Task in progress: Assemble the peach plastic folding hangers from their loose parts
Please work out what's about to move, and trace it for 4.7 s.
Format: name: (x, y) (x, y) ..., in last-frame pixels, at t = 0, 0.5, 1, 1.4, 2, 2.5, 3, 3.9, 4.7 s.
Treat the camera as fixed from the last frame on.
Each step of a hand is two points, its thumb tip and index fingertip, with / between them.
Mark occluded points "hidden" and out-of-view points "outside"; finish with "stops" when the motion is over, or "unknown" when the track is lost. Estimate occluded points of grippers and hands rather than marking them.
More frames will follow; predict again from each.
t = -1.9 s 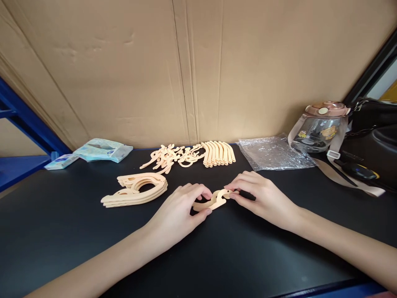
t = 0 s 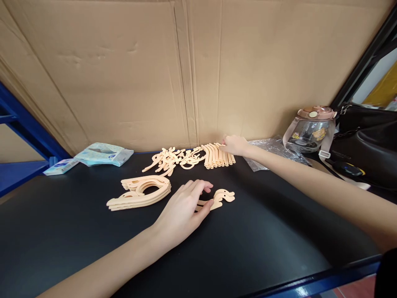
peach notched hanger end piece: (216, 204) (217, 204) (215, 205) (219, 210) (224, 223) stops
peach notched hanger end piece: (216, 198) (216, 198) (214, 198) (219, 203) (223, 216) stops
peach curved hanger arm: hidden (231, 152) (235, 153) (232, 149) (217, 192) (215, 192) (221, 194) (221, 194) (215, 194)
peach curved hanger arm: hidden hidden (239, 152) (234, 146) (218, 187) stops
peach hanger hook: hidden hidden hidden hidden hidden hidden hidden (185, 134) (244, 179)
left hand: (209, 200)/(212, 193) (210, 200)/(212, 193) (213, 210)/(215, 196) (210, 214)/(221, 209) (206, 197)/(206, 196) (199, 193)/(200, 193) (227, 238)/(227, 196) (223, 231)/(221, 199) (207, 196)/(207, 195)
right hand: (220, 148)/(222, 144) (227, 149)/(229, 145) (231, 151)/(232, 147) (233, 152)/(232, 141) (226, 194)/(226, 192) (231, 183)/(230, 183) (201, 153)/(199, 155) (188, 125)/(192, 128) (240, 162)/(235, 158)

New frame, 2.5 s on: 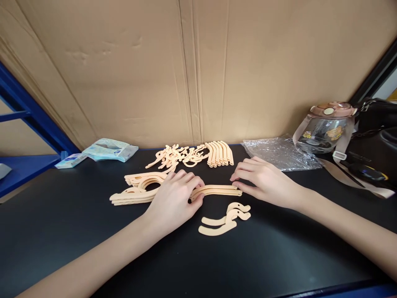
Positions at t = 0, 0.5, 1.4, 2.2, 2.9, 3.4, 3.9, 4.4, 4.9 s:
peach curved hanger arm: (217, 192) (223, 194) (223, 194) (217, 194) (214, 182) (205, 178) (195, 205) (202, 204) (202, 205)
peach hanger hook: hidden hidden (189, 131) (247, 180) (239, 145) (240, 145) (233, 161) (229, 169) (227, 174)
left hand: (201, 192)/(201, 192) (228, 241)/(229, 197) (223, 234)/(223, 200) (208, 195)/(208, 194) (202, 187)/(200, 195) (192, 162)/(192, 170) (210, 180)/(218, 183) (221, 208)/(218, 220) (221, 210)/(216, 223)
right hand: (234, 183)/(233, 184) (204, 151)/(202, 153) (191, 121)/(195, 125) (244, 162)/(239, 158) (235, 166)/(239, 176) (239, 161)/(236, 169) (231, 177)/(228, 178) (227, 187)/(224, 183) (224, 196)/(232, 194)

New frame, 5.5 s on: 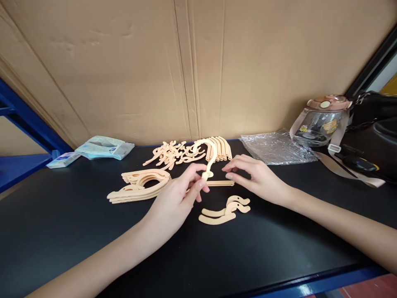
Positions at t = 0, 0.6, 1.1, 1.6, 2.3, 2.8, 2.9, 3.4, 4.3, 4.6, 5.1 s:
peach curved hanger arm: (189, 188) (185, 185) (188, 185) (181, 194) (185, 204) (189, 198) (189, 198) (191, 190) (189, 205) (221, 189) (225, 193)
peach curved hanger arm: (216, 183) (234, 167) (234, 152) (230, 169) (231, 179) (229, 181) (229, 181) (230, 179) (225, 165) (241, 145) (227, 169)
peach hanger hook: (213, 149) (198, 150) (202, 153) (197, 156) (212, 161) (212, 158) (212, 157) (211, 153) (215, 166) (234, 150) (224, 175)
left hand: (205, 180)/(209, 173) (197, 172)/(195, 177) (199, 176)/(200, 180) (197, 169)/(204, 168) (212, 182)/(219, 181) (212, 184)/(214, 187) (211, 182)/(214, 183) (206, 178)/(214, 172) (215, 195)/(225, 198) (212, 196)/(221, 187) (209, 196)/(213, 192)
right hand: (227, 176)/(222, 173) (240, 154)/(234, 157) (246, 147)/(243, 155) (233, 170)/(229, 170) (232, 184)/(227, 182) (230, 184)/(227, 183) (229, 183)/(226, 183) (229, 180)/(230, 181) (226, 191)/(220, 184) (242, 163)/(237, 162) (238, 172)/(227, 170)

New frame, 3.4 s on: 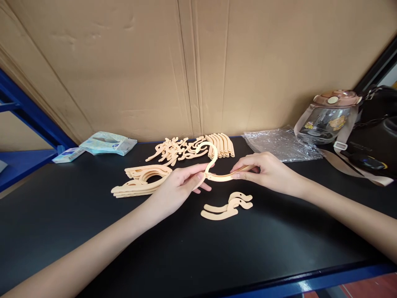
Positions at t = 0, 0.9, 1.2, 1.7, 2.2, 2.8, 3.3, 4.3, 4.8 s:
peach notched hanger end piece: (228, 214) (228, 214) (228, 214) (228, 214) (228, 218) (195, 183) (198, 191) (204, 189) (206, 193)
peach curved hanger arm: (194, 185) (192, 200) (224, 185) (228, 189) (229, 187) (234, 189) stops
peach curved hanger arm: (233, 175) (228, 161) (244, 141) (230, 165) (225, 170) stops
peach hanger hook: (214, 149) (218, 161) (237, 146) (226, 172) hidden hidden hidden hidden hidden
left hand: (209, 173)/(217, 168) (217, 191)/(227, 194) (215, 192)/(223, 183) (212, 192)/(216, 188) (229, 226)/(226, 217) (214, 183)/(189, 191) (219, 190)/(192, 196) (216, 192)/(196, 200) (213, 195)/(197, 203)
right hand: (232, 176)/(233, 177) (229, 186)/(223, 180) (245, 159)/(241, 158) (241, 168)/(230, 167) (231, 192)/(227, 190) (234, 195)/(232, 193) (238, 194)/(232, 192) (237, 192)/(231, 189) (236, 197)/(230, 192)

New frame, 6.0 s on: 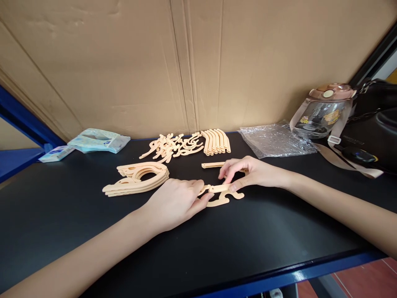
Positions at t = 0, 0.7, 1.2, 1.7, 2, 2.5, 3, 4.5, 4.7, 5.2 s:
peach notched hanger end piece: (201, 190) (203, 192) (202, 190) (212, 181) (212, 185) hidden hidden hidden hidden hidden
peach notched hanger end piece: (221, 200) (221, 200) (221, 200) (221, 200) (221, 200) (221, 200) (221, 200) (225, 227) stops
peach curved hanger arm: (228, 187) (226, 188) (227, 187) (226, 191) (219, 191) (218, 186) (204, 194) (186, 171) (185, 171) (191, 168)
peach curved hanger arm: (220, 165) (220, 165) (220, 165) (220, 158) (221, 159) (215, 167) (212, 176) (205, 204) (205, 208) (211, 207)
peach hanger hook: hidden (222, 172) (219, 168) (216, 164) (215, 163) (211, 172) (204, 176) (200, 185) (199, 183) (197, 179)
left hand: (207, 194)/(193, 202) (207, 193)/(194, 202) (201, 191)/(199, 195) (210, 195)/(206, 195) (207, 195)/(206, 189) (196, 186)/(209, 186) (195, 174)/(193, 177) (195, 178)/(200, 173) (188, 175)/(198, 173) (214, 194)/(215, 185)
right hand: (231, 194)/(226, 190) (229, 192)/(224, 190) (227, 179)/(222, 180) (231, 173)/(220, 166) (227, 168)/(221, 161) (226, 170)/(221, 172) (226, 172)/(216, 179) (227, 223)/(218, 206) (227, 223)/(217, 212) (246, 229)/(248, 212)

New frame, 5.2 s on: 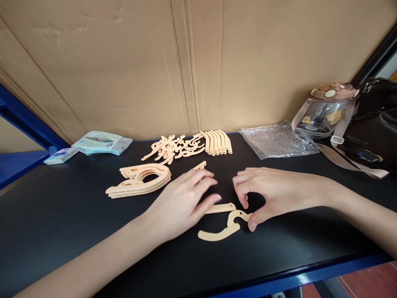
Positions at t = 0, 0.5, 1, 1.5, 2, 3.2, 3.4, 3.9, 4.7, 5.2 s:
peach notched hanger end piece: (230, 228) (247, 178) (245, 180) (245, 182) (235, 188) (231, 191) (231, 191) (232, 192) (235, 201) (235, 204)
peach curved hanger arm: (193, 170) (187, 175) (186, 175) (185, 173) (184, 173) (181, 168) (181, 168) (182, 168) (184, 170) (187, 169)
peach curved hanger arm: (214, 209) (215, 205) (215, 203) (211, 198) (211, 196) (212, 196) (212, 196) (213, 195) (212, 200) (212, 203)
left hand: (217, 196)/(217, 186) (221, 210)/(228, 206) (220, 206)/(227, 205) (220, 203)/(221, 201) (220, 201)/(214, 207) (219, 198)/(223, 193) (218, 198)/(223, 194) (219, 199)/(224, 195) (220, 203)/(224, 199) (224, 205)/(223, 200)
right hand: (249, 231)/(251, 213) (242, 180)/(236, 186) (241, 190)/(244, 190) (242, 192)/(244, 189) (235, 190)/(247, 196) (231, 195)/(239, 202) (231, 194)/(238, 203) (233, 189)/(246, 207) (232, 212)/(237, 209) (233, 215)/(236, 207)

